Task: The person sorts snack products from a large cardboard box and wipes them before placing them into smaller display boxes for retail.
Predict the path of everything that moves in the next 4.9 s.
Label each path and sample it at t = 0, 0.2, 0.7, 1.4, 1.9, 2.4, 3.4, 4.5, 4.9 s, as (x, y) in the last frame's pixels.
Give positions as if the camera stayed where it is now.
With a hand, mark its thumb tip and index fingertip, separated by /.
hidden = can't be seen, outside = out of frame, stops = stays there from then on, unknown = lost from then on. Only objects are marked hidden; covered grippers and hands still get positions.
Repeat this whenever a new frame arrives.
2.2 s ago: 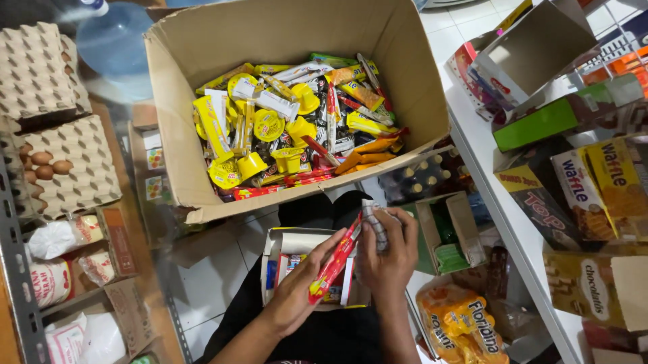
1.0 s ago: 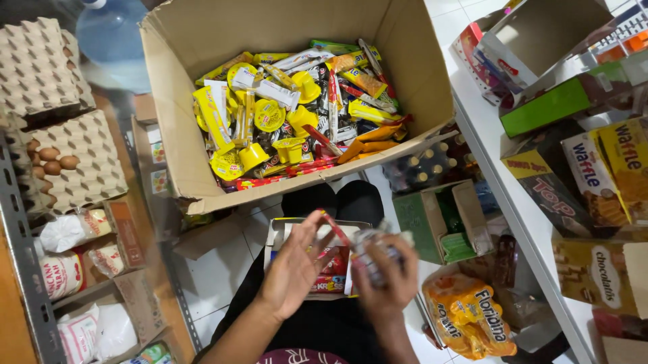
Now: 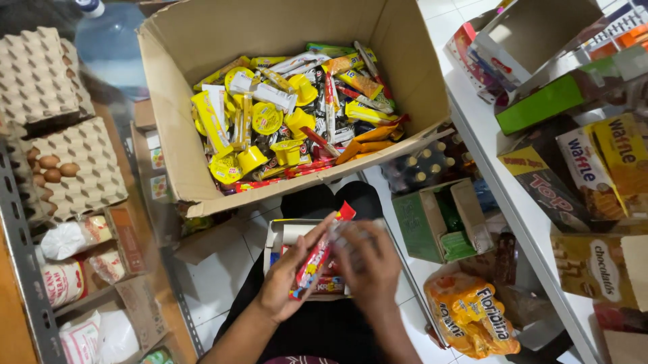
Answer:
red Choco Kress bar: (319, 255) (320, 251) (327, 265) (332, 235) (330, 248) (332, 249) (329, 237) stops
grey checkered cloth: (349, 241) (346, 242) (364, 238) (332, 259) (349, 249) (365, 240) (351, 285) (348, 254) (335, 259)
left hand: (298, 235)/(332, 217) (300, 237)/(335, 217) (326, 250)/(341, 222) (311, 235)/(334, 210) (318, 244)/(338, 222) (326, 242)/(341, 222) (322, 233)/(331, 208) stops
right hand: (332, 254)/(338, 236) (329, 258)/(337, 239) (351, 237)/(361, 222) (322, 265)/(333, 245) (337, 252)/(349, 234) (355, 241)/(364, 225) (334, 272)/(352, 252) (332, 263)/(344, 243) (328, 268)/(337, 248)

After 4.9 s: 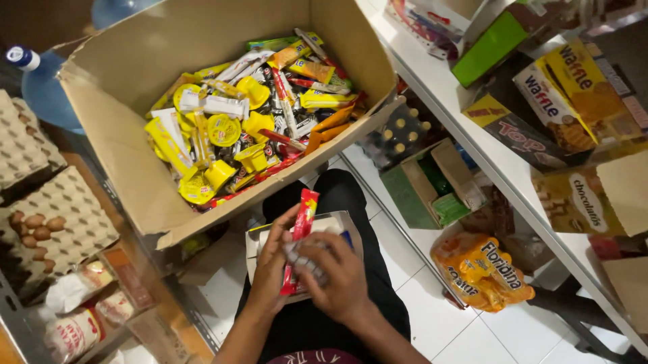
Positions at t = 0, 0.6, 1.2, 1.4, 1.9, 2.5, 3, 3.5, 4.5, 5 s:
red Choco Kress bar: (300, 239) (295, 241) (291, 238) (302, 251) (302, 259) (298, 260) (291, 253) (277, 241) (285, 249) (290, 254)
grey checkered cloth: (304, 259) (308, 251) (297, 266) (315, 243) (327, 228) (318, 240) (308, 249) (288, 286) (298, 260) (312, 282)
left hand: (289, 233)/(300, 209) (277, 232)/(297, 215) (273, 230)/(290, 213) (289, 238)/(302, 219) (294, 243)/(307, 226) (288, 244)/(303, 228) (275, 241)/(293, 226) (258, 236)/(273, 220) (270, 242)/(283, 225) (276, 236)/(286, 223)
right hand: (300, 269)/(302, 247) (300, 263)/(301, 242) (291, 278)/(290, 256) (307, 254)/(308, 234) (313, 239)/(316, 221) (307, 254)/(308, 236) (302, 262)/(300, 241) (282, 297)/(280, 275) (294, 269)/(294, 248) (302, 256)/(303, 238)

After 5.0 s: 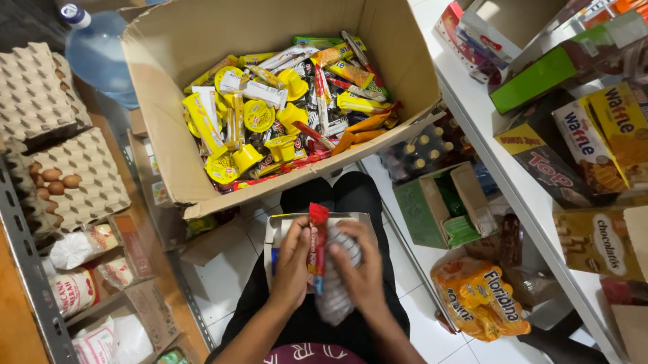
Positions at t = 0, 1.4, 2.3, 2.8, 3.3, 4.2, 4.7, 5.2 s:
grey checkered cloth: (337, 278) (390, 265) (383, 269) (363, 253) (365, 252) (361, 251) (371, 243) (383, 221)
left hand: (307, 227)/(316, 217) (324, 259)/(330, 246) (323, 260)/(338, 243) (324, 261)/(337, 241) (325, 261)/(337, 243) (313, 257)/(327, 239) (304, 128)/(313, 114) (302, 133)/(306, 132)
right hand: (330, 251)/(334, 234) (390, 237)/(397, 224) (377, 243)/(384, 230) (345, 259)/(367, 241) (341, 263)/(364, 241) (350, 255)/(363, 239) (361, 245)/(370, 226) (373, 224)/(382, 205)

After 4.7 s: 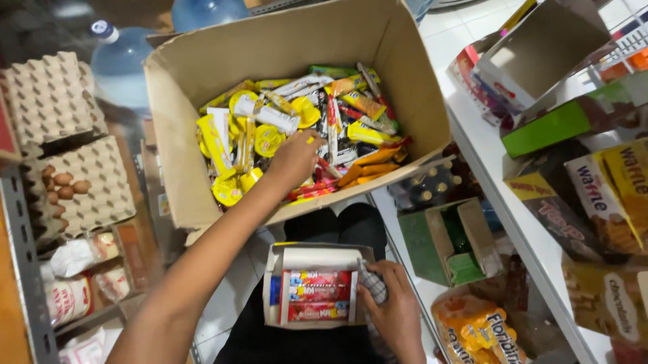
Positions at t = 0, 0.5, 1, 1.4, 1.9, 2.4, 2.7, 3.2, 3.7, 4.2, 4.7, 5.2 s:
red Choco Kress bar: hidden hidden hidden hidden (307, 177) (297, 186) (265, 139) (297, 264) (322, 224) (321, 255) (329, 252) (323, 260)
grey checkered cloth: (373, 285) (386, 262) (378, 253) (363, 243) (358, 237) (374, 252) (370, 269) (375, 280) (309, 272) (313, 298) (323, 291) (340, 269)
red and white snack stick: (328, 167) (327, 166) (325, 161) (298, 116) (273, 91) stops
left hand: (313, 157)/(324, 144) (311, 158)/(315, 157) (306, 153)/(309, 154) (269, 115)/(271, 112) (312, 159)/(317, 151) (308, 161)/(306, 160) (262, 142)/(260, 123) (295, 239)/(310, 220) (311, 217)/(326, 201) (297, 239)/(331, 208) (296, 251)/(333, 211) (314, 246)/(333, 218)
right hand: (362, 286)/(373, 267) (375, 263)/(386, 244) (369, 256)/(377, 238) (354, 245)/(360, 229) (347, 241)/(354, 224) (363, 253)/(373, 236) (360, 262)/(371, 245) (361, 257)/(373, 238) (305, 271)/(313, 253) (313, 300)/(319, 282) (323, 291)/(331, 275) (331, 268)/(339, 252)

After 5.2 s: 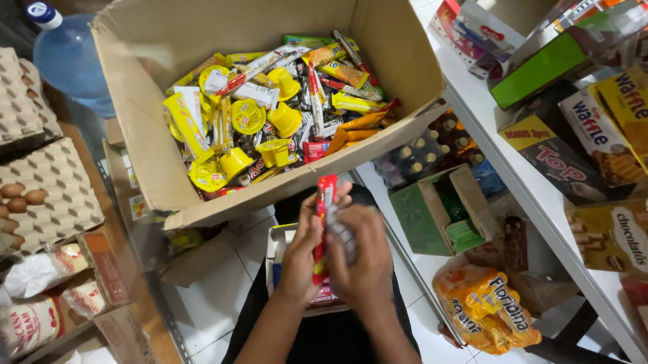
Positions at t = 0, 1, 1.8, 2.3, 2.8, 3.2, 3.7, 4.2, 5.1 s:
red Choco Kress bar: (323, 230) (333, 234) (319, 218) (330, 223) (335, 227) (341, 240) (351, 261) (339, 255) (336, 242)
grey checkered cloth: (342, 238) (360, 239) (323, 274) (336, 265) (349, 266) (368, 275) (387, 246) (374, 269) (403, 281)
left hand: (312, 214)/(329, 187) (321, 210)/(334, 194) (311, 203)/(321, 190) (321, 210)/(335, 201) (323, 213)/(335, 205) (331, 220)/(339, 207) (357, 243)/(361, 227) (336, 226)/(345, 221) (337, 232)/(345, 216)
right hand: (332, 238)/(339, 219) (349, 228)/(356, 212) (318, 268)/(326, 248) (331, 262)/(342, 243) (342, 264)/(353, 244) (353, 262)/(369, 243) (369, 243)/(383, 228) (358, 266)/(369, 246) (402, 253)/(412, 238)

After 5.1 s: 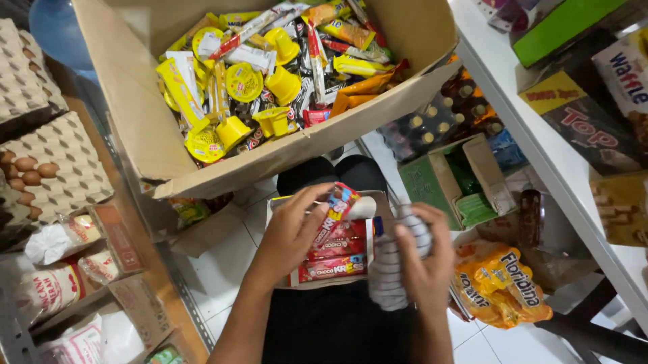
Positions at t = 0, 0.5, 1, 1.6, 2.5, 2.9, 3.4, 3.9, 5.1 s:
red Choco Kress bar: (329, 217) (339, 247) (340, 248) (340, 243) (329, 247) stops
grey checkered cloth: (397, 258) (407, 261) (402, 263) (402, 267) (393, 183) (356, 134) (356, 155) (357, 150) (358, 144)
orange snack packet: (362, 88) (362, 88) (362, 88) (362, 88) (362, 88) (362, 88) (362, 88) (362, 88) (332, 75)
left hand: (329, 207)/(337, 190) (340, 246)/(349, 236) (338, 263)/(357, 252) (340, 260)/(345, 250) (280, 129)/(286, 104) (277, 140)/(277, 121) (302, 123)/(314, 113) (301, 134)/(303, 134) (319, 90)/(314, 81)
right hand: (397, 230)/(408, 214) (413, 233)/(422, 220) (403, 235)/(413, 222) (390, 246)/(402, 229) (387, 169)/(396, 141) (353, 141)/(351, 110) (353, 146)/(355, 121) (354, 146)/(356, 120) (357, 148)/(360, 119)

